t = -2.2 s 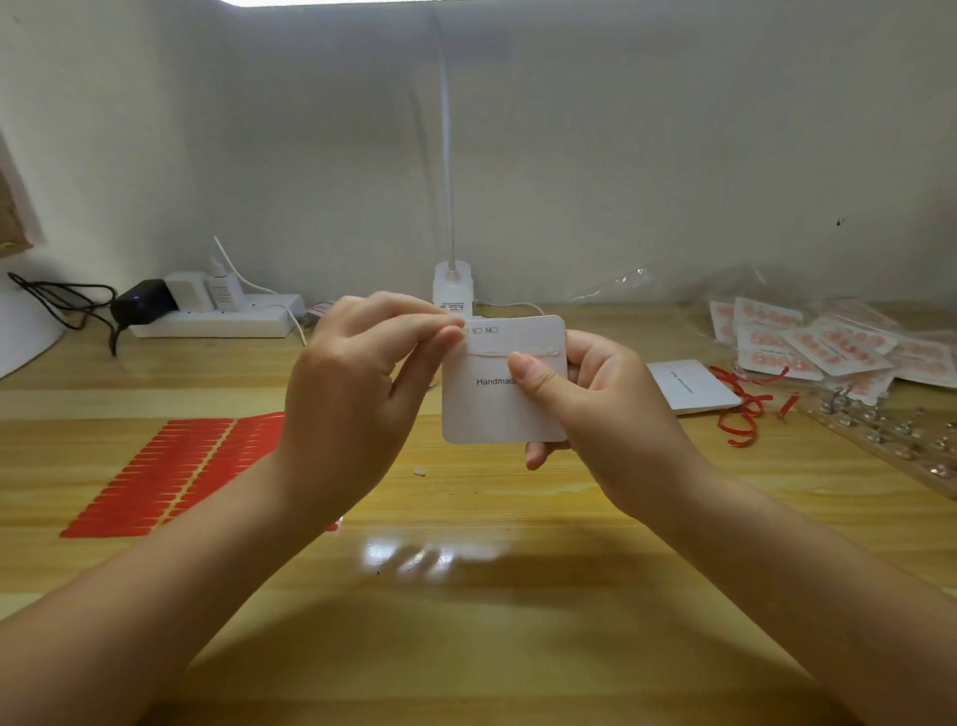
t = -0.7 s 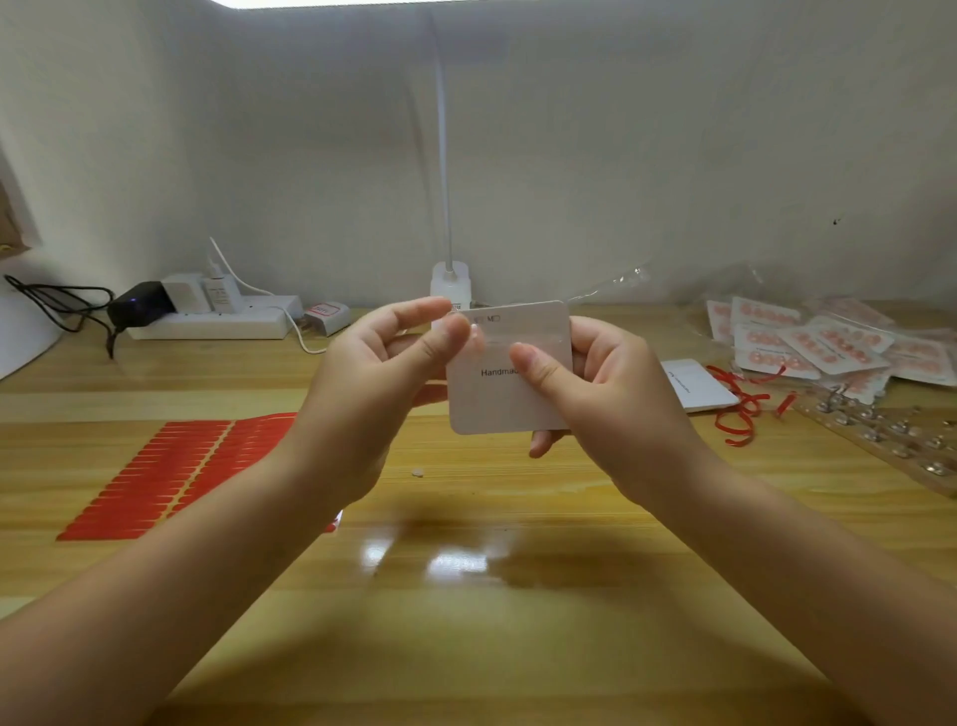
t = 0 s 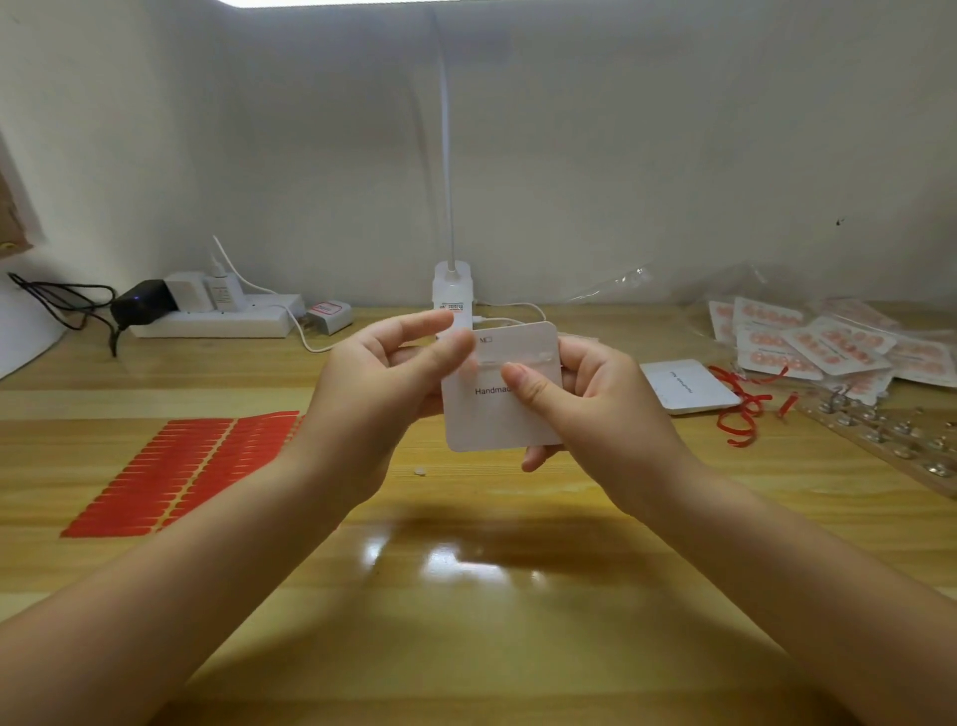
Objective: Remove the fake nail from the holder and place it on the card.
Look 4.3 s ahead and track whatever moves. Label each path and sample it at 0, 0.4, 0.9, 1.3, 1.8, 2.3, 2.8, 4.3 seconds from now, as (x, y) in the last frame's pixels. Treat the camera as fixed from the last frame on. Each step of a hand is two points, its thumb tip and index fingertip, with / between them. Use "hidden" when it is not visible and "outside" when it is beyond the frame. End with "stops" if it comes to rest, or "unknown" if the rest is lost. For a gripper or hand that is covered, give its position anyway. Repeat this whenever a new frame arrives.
white display card: (502, 386) (489, 437) (517, 485) stops
pink fake nail: hidden hidden (535, 382) (554, 383) (577, 386) (580, 370) (500, 410) (444, 389)
small metal nail stand: hidden hidden (535, 397) (555, 397) (578, 398) (581, 382) (506, 421) (502, 423)
wooden holder base: hidden (523, 410) (523, 410) (543, 418) (548, 417) (540, 414) stops
left hand: (463, 338)/(456, 315) (469, 385)/(472, 368) (490, 425)/(473, 398) (493, 438)/(476, 361) (520, 472)/(512, 376) (523, 471)/(510, 379) (505, 431)/(500, 370) (445, 376)/(436, 354)
right hand: (507, 371)/(497, 351) (572, 340)/(568, 389) (571, 399)/(585, 401) (553, 393)/(556, 402) (571, 385)/(582, 405) (578, 378)/(576, 378) (513, 427)/(506, 422) (506, 427)/(508, 428)

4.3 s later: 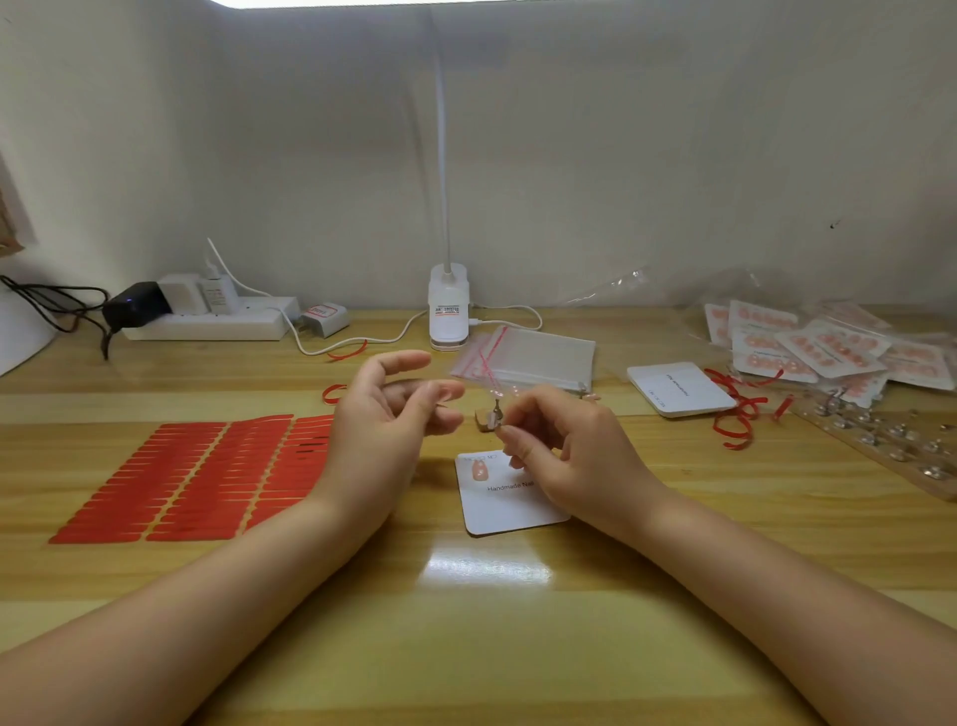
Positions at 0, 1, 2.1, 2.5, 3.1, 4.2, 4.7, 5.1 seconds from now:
white display card: (511, 491) (511, 491) (511, 491) (511, 491) (525, 491) (518, 387) (518, 381) (504, 388)
pink fake nail: (478, 470) (478, 470) (478, 470) (478, 470) (491, 473) (482, 367) (484, 355) (484, 350)
pink fake nail: (440, 392) hidden (490, 417) (487, 418) hidden (467, 364) (467, 344) (477, 342)
small metal nail stand: (498, 427) (560, 396) hidden hidden (561, 396) stops
left hand: (440, 379)/(431, 357) (480, 414)/(458, 384) (489, 432)/(477, 393) (491, 433)/(478, 384) (473, 438)/(481, 412) (477, 376)/(476, 360) (482, 353)/(470, 330) (480, 372)/(480, 338)
right hand: (502, 431)/(504, 432) (556, 395)/(565, 409) (504, 424)/(490, 415) (511, 421)/(498, 403) (512, 528)/(515, 444) (514, 384)/(512, 337) (507, 382)/(497, 346) (485, 389)/(474, 361)

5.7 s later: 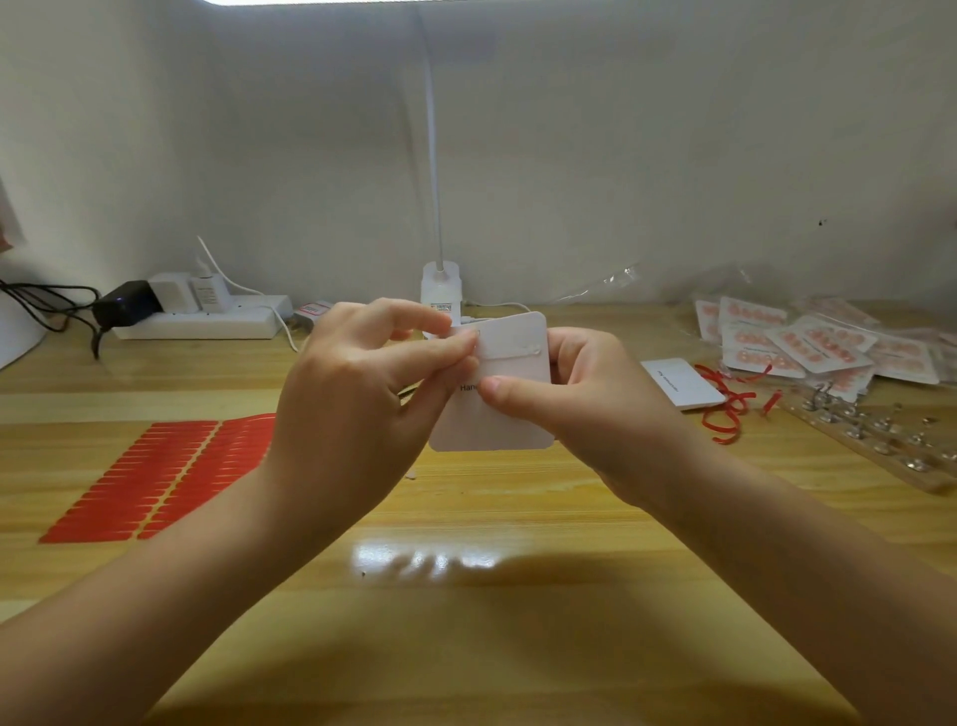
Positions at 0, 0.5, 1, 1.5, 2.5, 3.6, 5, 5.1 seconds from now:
white display card: (490, 382) (509, 363) (515, 395) (507, 411) (497, 485) stops
pink fake nail: (472, 339) (471, 334) (478, 368) (470, 382) hidden (465, 465) stops
pink fake nail: (480, 336) (491, 334) (493, 365) (489, 382) (479, 464) stops
pink fake nail: (531, 387) (531, 387) (531, 387) (531, 387) (531, 387) (527, 397) (479, 410) (478, 410)
small metal nail stand: (531, 401) (531, 401) (531, 401) (531, 401) (531, 401) (532, 408) (485, 420) (485, 419)
left hand: (462, 354)/(465, 334) (456, 329)/(431, 266) (477, 380)/(465, 329) (473, 380)/(469, 352) (479, 445)/(465, 426) (449, 432)/(472, 421) (486, 424)/(481, 369) (481, 423)/(480, 367)
right hand: (478, 381)/(460, 351) (500, 371)/(488, 342) (503, 363)/(486, 361) (503, 372)/(479, 382) (545, 395)/(554, 424) (530, 396)/(531, 403) (485, 425)/(479, 416) (485, 424)/(480, 415)

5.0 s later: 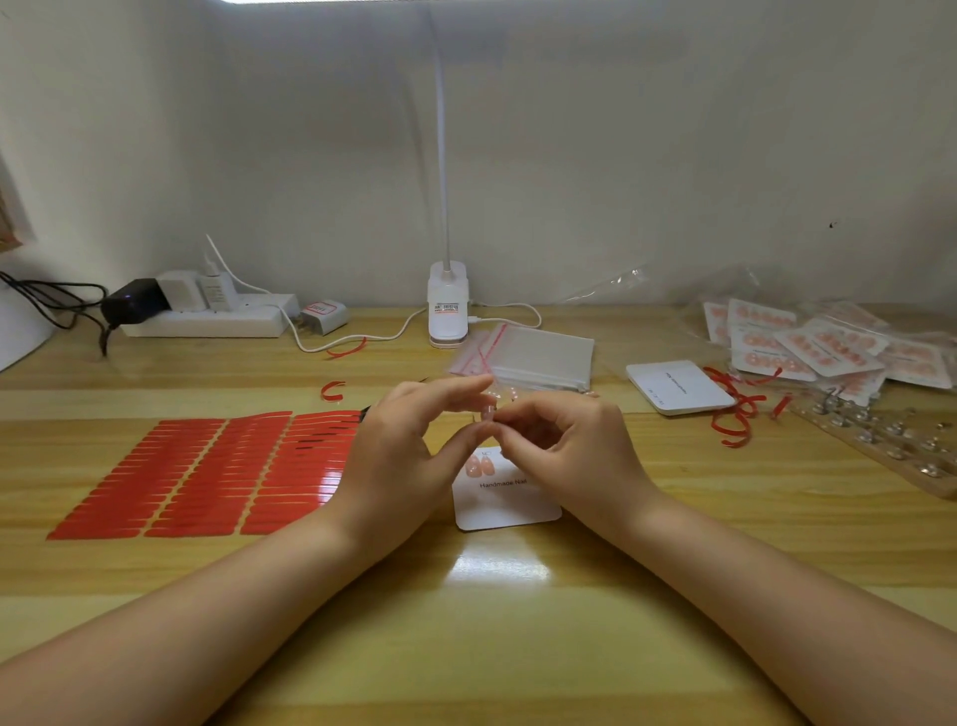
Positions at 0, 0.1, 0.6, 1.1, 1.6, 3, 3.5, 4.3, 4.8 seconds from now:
white display card: (505, 486) (505, 486) (505, 486) (505, 486) (505, 486) (505, 486) (505, 486) (500, 469) (492, 410)
pink fake nail: (473, 466) (473, 466) (473, 466) (473, 466) (473, 466) (473, 466) hidden hidden (460, 392)
pink fake nail: (487, 466) (487, 466) (487, 466) (487, 466) (487, 466) (487, 466) (486, 459) (483, 448) (474, 390)
pink fake nail: (487, 410) (486, 411) (454, 395) (469, 405) (485, 416) (492, 421) (481, 428) (453, 432) (454, 379)
small metal nail stand: (493, 421) (494, 420) (495, 412) (533, 399) hidden hidden hidden hidden hidden
left hand: (495, 424)/(490, 369) (489, 424)/(489, 367) (458, 391)/(460, 358) (480, 414)/(468, 366) (487, 416)/(475, 385) (492, 426)/(480, 371) (493, 437)/(479, 376) (476, 428)/(456, 400) (470, 387)/(440, 371)
right hand: (493, 425)/(487, 417) (493, 424)/(488, 416) (501, 421)/(495, 416) (529, 399)/(532, 413) (506, 416)/(501, 414) (495, 424)/(487, 398) (488, 437)/(481, 416) (508, 509)/(524, 426) (498, 410)/(519, 359)

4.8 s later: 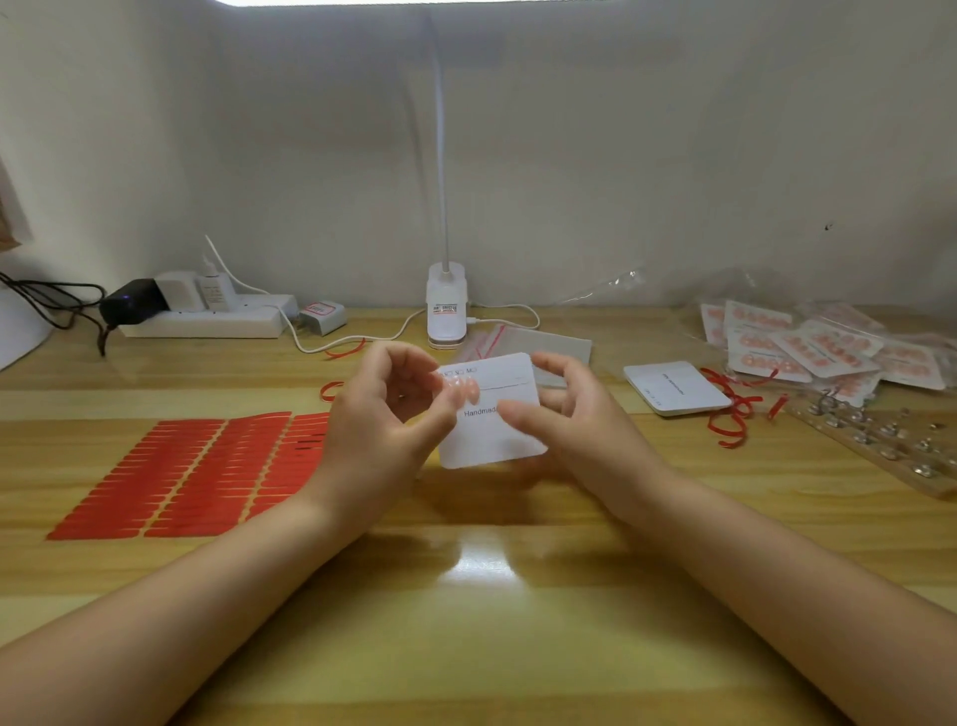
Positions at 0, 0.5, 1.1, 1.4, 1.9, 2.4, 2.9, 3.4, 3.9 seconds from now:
white display card: (490, 410) (494, 383) (477, 400) (476, 401) (482, 394) (479, 395) (496, 388) (504, 438) (504, 438)
pink fake nail: (459, 392) (463, 354) (446, 382) (444, 383) (446, 368) (456, 363) (464, 358) hidden hidden
pink fake nail: (473, 391) (479, 354) (473, 359) (469, 361) (463, 365) (472, 361) (481, 358) hidden hidden
pink fake nail: (453, 380) (438, 342) (479, 374) (478, 375) (479, 361) (478, 364) (498, 358) (496, 411) (494, 412)
left hand: (469, 388)/(439, 372) (451, 346)/(422, 316) (481, 377)/(464, 368) (478, 375)/(461, 366) (475, 366)/(453, 336) (471, 369)/(459, 348) (478, 360)/(432, 307) (490, 411)/(456, 358) (485, 409)/(455, 364)
right hand: (496, 411)/(517, 360) (506, 375)/(485, 364) (478, 383)/(460, 380) (474, 384)/(457, 377) (480, 377)/(467, 372) (481, 378)/(465, 373) (508, 382)/(488, 369) (499, 412)/(487, 404) (504, 405)/(488, 410)

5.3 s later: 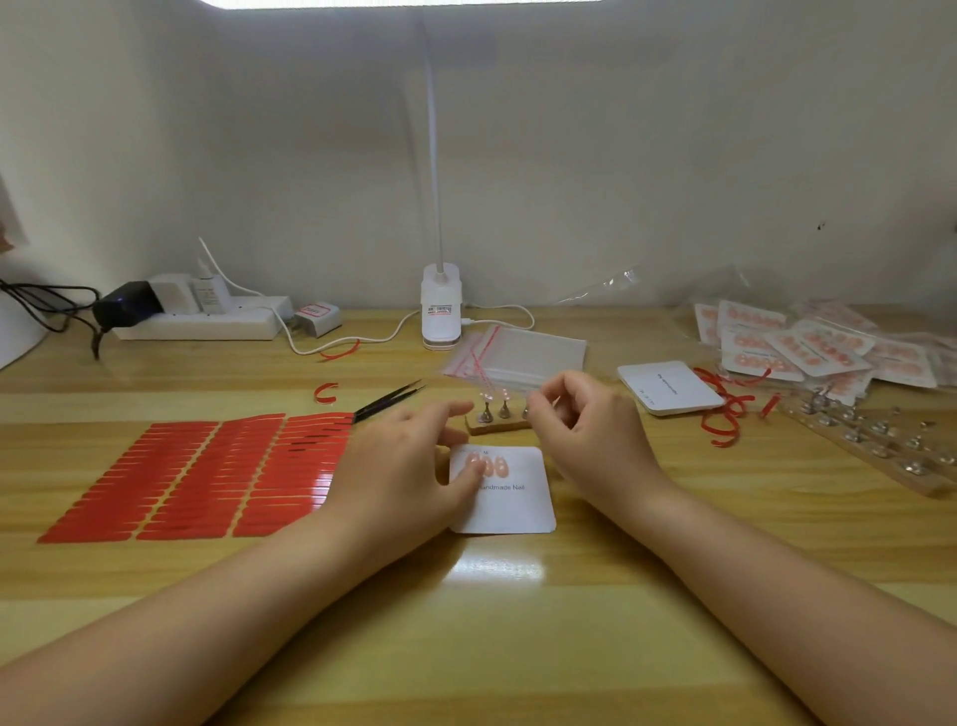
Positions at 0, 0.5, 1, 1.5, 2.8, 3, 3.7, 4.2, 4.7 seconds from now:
pink fake nail: (505, 394) (518, 398) (519, 407) (497, 410) (480, 422) (480, 420) (479, 422) (478, 423) (474, 416)
small metal nail stand: (505, 410) (518, 413) (523, 417) (501, 425) (488, 432) (488, 432) (486, 432) (506, 407) (524, 384)
left hand: (484, 454)/(478, 397) (498, 468)/(477, 378) (466, 464)/(487, 386) (494, 440)/(487, 365) (487, 434)/(466, 381) (488, 435)/(463, 386) (483, 426)/(471, 385) (472, 427)/(474, 394) (476, 421)/(474, 402)
right hand: (531, 393)/(540, 416) (518, 410)/(512, 418) (519, 404)/(516, 412) (498, 422)/(496, 420) (492, 429)/(481, 428) (492, 429)/(482, 429) (487, 433)/(489, 438) (482, 436)/(484, 447) (520, 394)/(522, 406)

